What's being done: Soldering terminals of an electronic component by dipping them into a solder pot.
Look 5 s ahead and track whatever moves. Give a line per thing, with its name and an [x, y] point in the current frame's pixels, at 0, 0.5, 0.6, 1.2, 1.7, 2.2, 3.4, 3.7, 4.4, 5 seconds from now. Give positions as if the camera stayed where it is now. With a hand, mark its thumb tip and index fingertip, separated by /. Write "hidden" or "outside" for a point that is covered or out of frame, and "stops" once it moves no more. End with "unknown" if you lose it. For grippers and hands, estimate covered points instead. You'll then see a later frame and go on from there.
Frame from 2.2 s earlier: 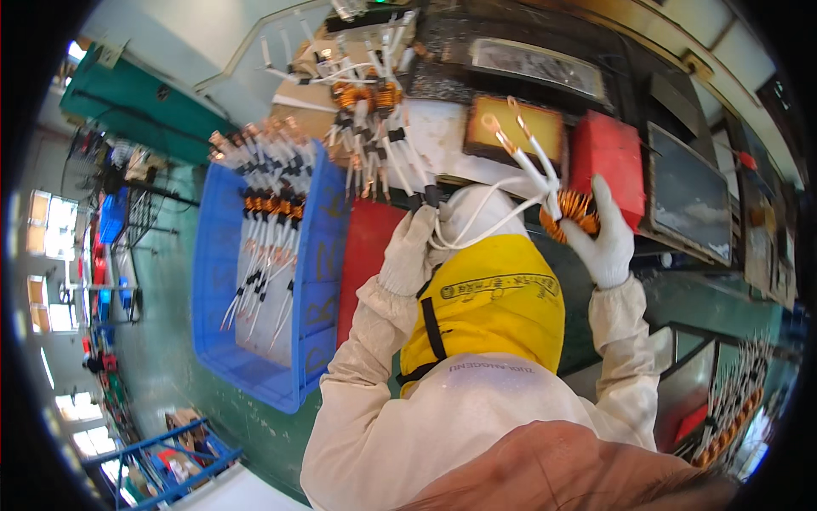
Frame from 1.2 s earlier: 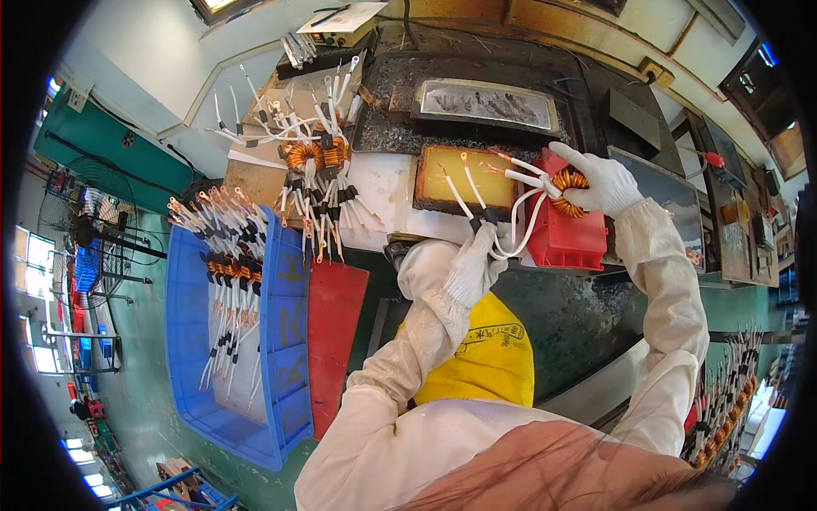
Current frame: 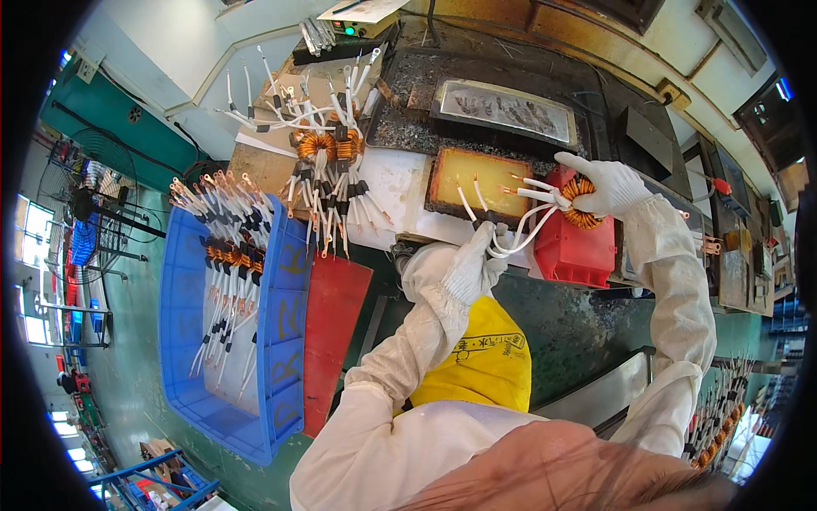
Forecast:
copper toroidal coil with white leads: [581, 203] [582, 204] [582, 206] [583, 172] [580, 160] stops
left hand: [487, 227]/[498, 228] [489, 227]/[501, 229] [491, 225]/[503, 227] [522, 158]/[530, 168] [516, 150]/[525, 160] [506, 145]/[516, 155] [496, 122]/[507, 131] stops
right hand: [585, 207]/[566, 158] [584, 208]/[569, 159] [584, 209]/[571, 159] [583, 172]/[595, 127] [578, 152]/[590, 114] [578, 150]/[583, 113] stops

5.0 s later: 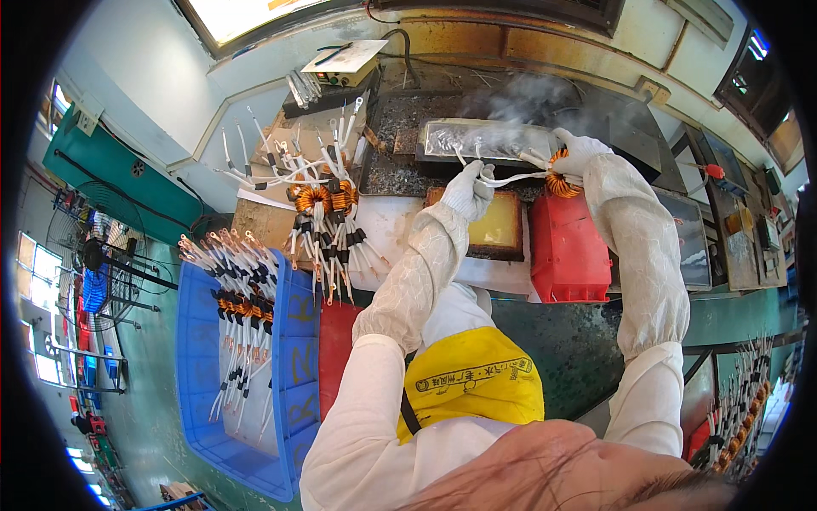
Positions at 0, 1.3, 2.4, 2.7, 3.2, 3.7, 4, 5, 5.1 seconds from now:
copper toroidal coil with white leads: [562, 175] [561, 175] [561, 177] [561, 179] [559, 184] [565, 190] stops
left hand: [477, 161]/[488, 164] [476, 160]/[488, 164] [480, 160]/[491, 166] [483, 161]/[495, 167] [482, 162]/[491, 170] [480, 171]/[487, 164] [508, 180]/[519, 183] [502, 209]/[511, 210] [503, 209]/[511, 210]
right hand: [558, 168]/[557, 132] [557, 168]/[558, 131] [561, 171]/[560, 133] [561, 172]/[566, 134] [558, 189]/[571, 144] [562, 204]/[594, 170] [562, 201]/[596, 175] [563, 200]/[589, 179] [563, 201]/[589, 179]

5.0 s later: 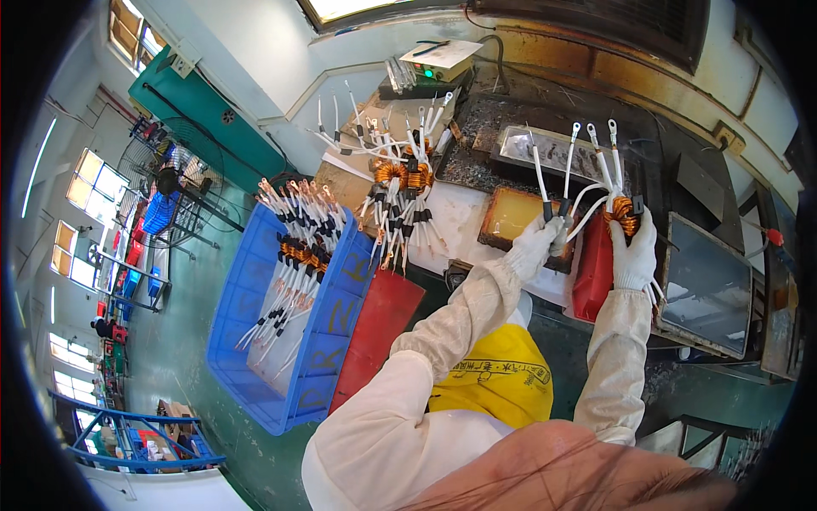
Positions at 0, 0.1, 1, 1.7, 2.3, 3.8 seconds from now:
left hand: [559, 218]/[567, 221] [559, 217]/[567, 221] [555, 219]/[564, 225] [555, 219]/[564, 224] [555, 218]/[565, 223] [567, 201]/[575, 202]

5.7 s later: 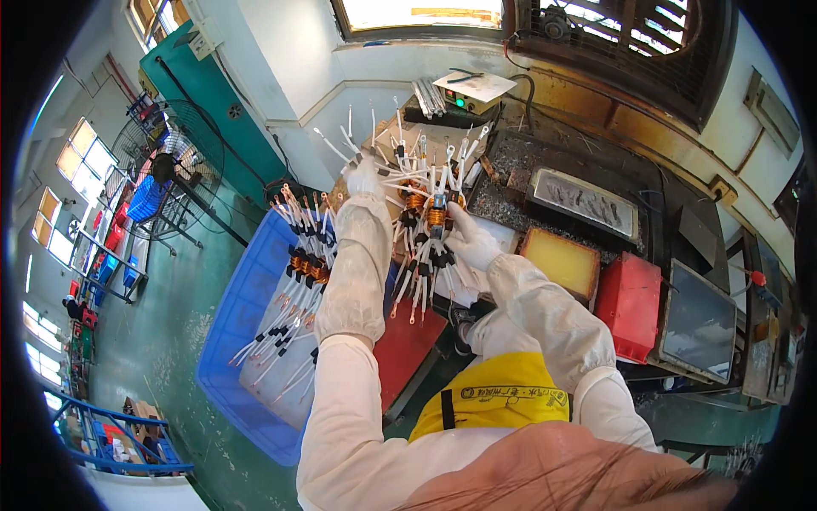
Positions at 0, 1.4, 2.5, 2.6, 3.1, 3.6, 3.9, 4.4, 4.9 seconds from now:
copper toroidal coil with white leads: [437, 217] [457, 211] stops
left hand: [365, 159]/[365, 163] [304, 507]/outside [533, 253]/[537, 239] [495, 270]/[497, 259] [458, 361]/[474, 358] [442, 356]/[449, 350] [464, 364]/[468, 348] [448, 321]/[474, 317] [335, 247]/[351, 238]
right hand: [450, 239]/[454, 203] [542, 342]/[522, 342] [537, 339]/[516, 343] [554, 340]/[539, 338] [550, 306]/[536, 301] [457, 367]/[459, 356] [459, 369]/[468, 368] [440, 399]/[448, 397] [491, 371]/[488, 381]

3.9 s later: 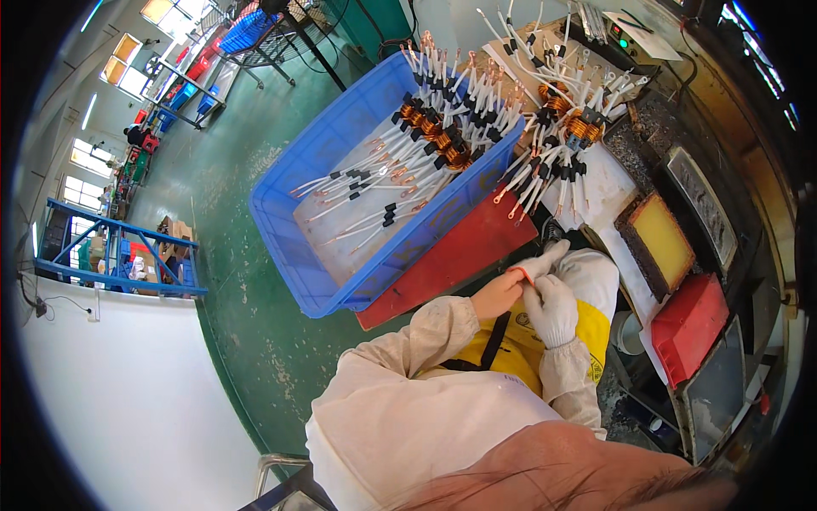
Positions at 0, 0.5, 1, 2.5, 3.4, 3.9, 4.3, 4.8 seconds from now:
copper toroidal coil with white leads: [411, 114] [411, 114] [411, 114] [403, 121] [388, 107] [569, 267] [573, 334] [571, 350]
left hand: [532, 287]/[540, 273] [533, 235]/[557, 243] [448, 109]/[466, 109] [402, 124]/[390, 129] [374, 103]/[360, 109] [546, 271]/[538, 265] [547, 354]/[545, 344] [579, 373]/[595, 367]
right hand: [526, 290]/[534, 293] [494, 314]/[503, 315] [558, 308]/[549, 317] [578, 287]/[569, 285] [516, 329]/[510, 304] [626, 375]/[612, 337] [614, 401]/[610, 385] [585, 407]/[587, 393]

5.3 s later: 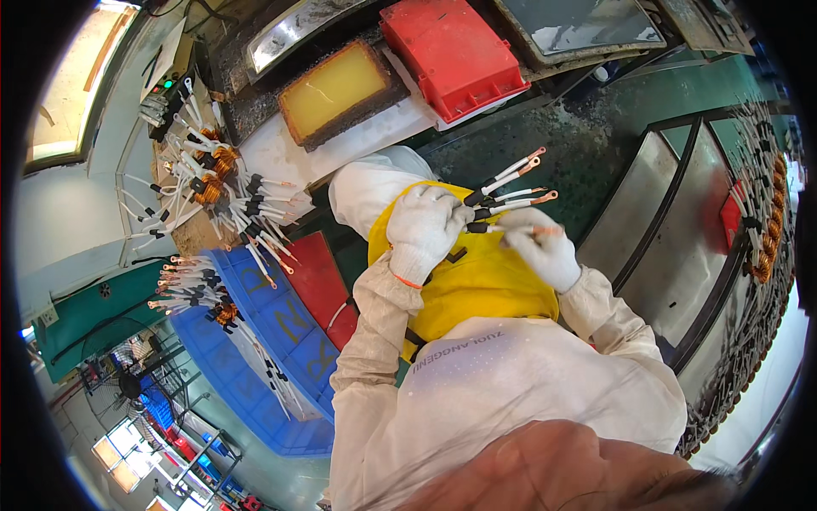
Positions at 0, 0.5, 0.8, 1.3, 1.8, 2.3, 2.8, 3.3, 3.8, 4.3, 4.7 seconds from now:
copper toroidal coil with white leads: [434, 230] [430, 236] [430, 235] [414, 255] [413, 257] [415, 256] [417, 257] [422, 257] stops
left hand: [464, 213]/[454, 209] [459, 221]/[452, 211] [456, 219]/[447, 200] [426, 217]/[424, 217] [422, 215]/[425, 217] [425, 213]/[427, 218] [430, 218]/[430, 218] [435, 219]/[433, 216] [439, 218]/[437, 215] [440, 219]/[439, 218] [445, 215]/[439, 193]
right hand: [511, 237]/[505, 225] [463, 278]/[453, 267] [436, 178]/[432, 162] [486, 279]/[473, 272] [482, 192]/[477, 186] [497, 172]/[486, 163] [529, 161]/[534, 149] [529, 152]/[521, 135] [515, 176]/[521, 166] [542, 194]/[546, 167] [552, 172]/[558, 153]

